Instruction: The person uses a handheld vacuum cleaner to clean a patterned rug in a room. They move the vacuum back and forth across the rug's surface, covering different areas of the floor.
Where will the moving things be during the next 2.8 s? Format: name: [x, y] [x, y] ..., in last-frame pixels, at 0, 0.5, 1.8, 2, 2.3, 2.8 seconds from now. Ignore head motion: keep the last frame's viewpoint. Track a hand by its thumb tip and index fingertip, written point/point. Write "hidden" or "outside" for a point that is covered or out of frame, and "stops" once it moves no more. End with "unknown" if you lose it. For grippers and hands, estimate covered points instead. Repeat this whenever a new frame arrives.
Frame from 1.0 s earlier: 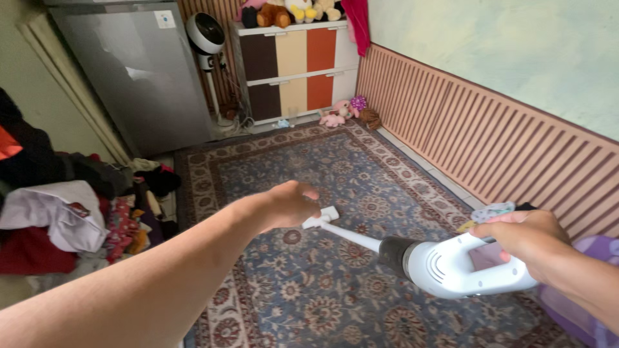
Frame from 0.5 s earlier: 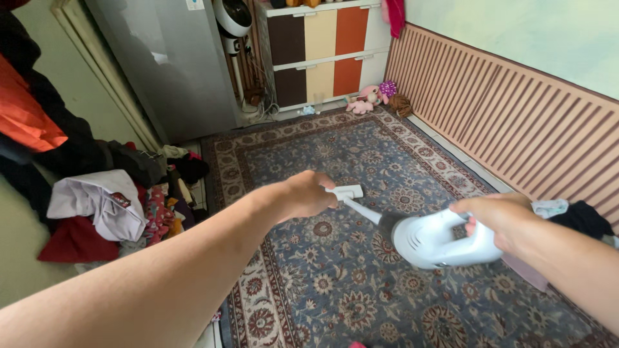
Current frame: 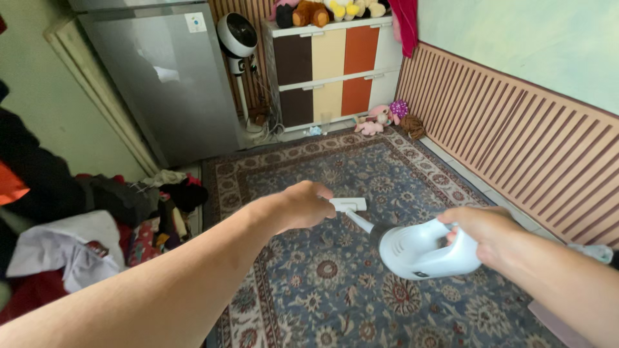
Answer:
white handheld stick vacuum cleaner: [399, 246] [337, 207] [278, 191] [298, 148] [313, 115] [295, 105]
left hand: [332, 216]/[330, 201] [298, 174]/[299, 164] [230, 144]/[239, 145] [254, 105]/[262, 104] [277, 80]/[285, 77] [276, 80]/[284, 78]
right hand: [443, 219]/[448, 220] [357, 179]/[359, 182] [294, 176]/[294, 176] [315, 135]/[314, 137] [327, 103]/[328, 103] [306, 92]/[305, 98]

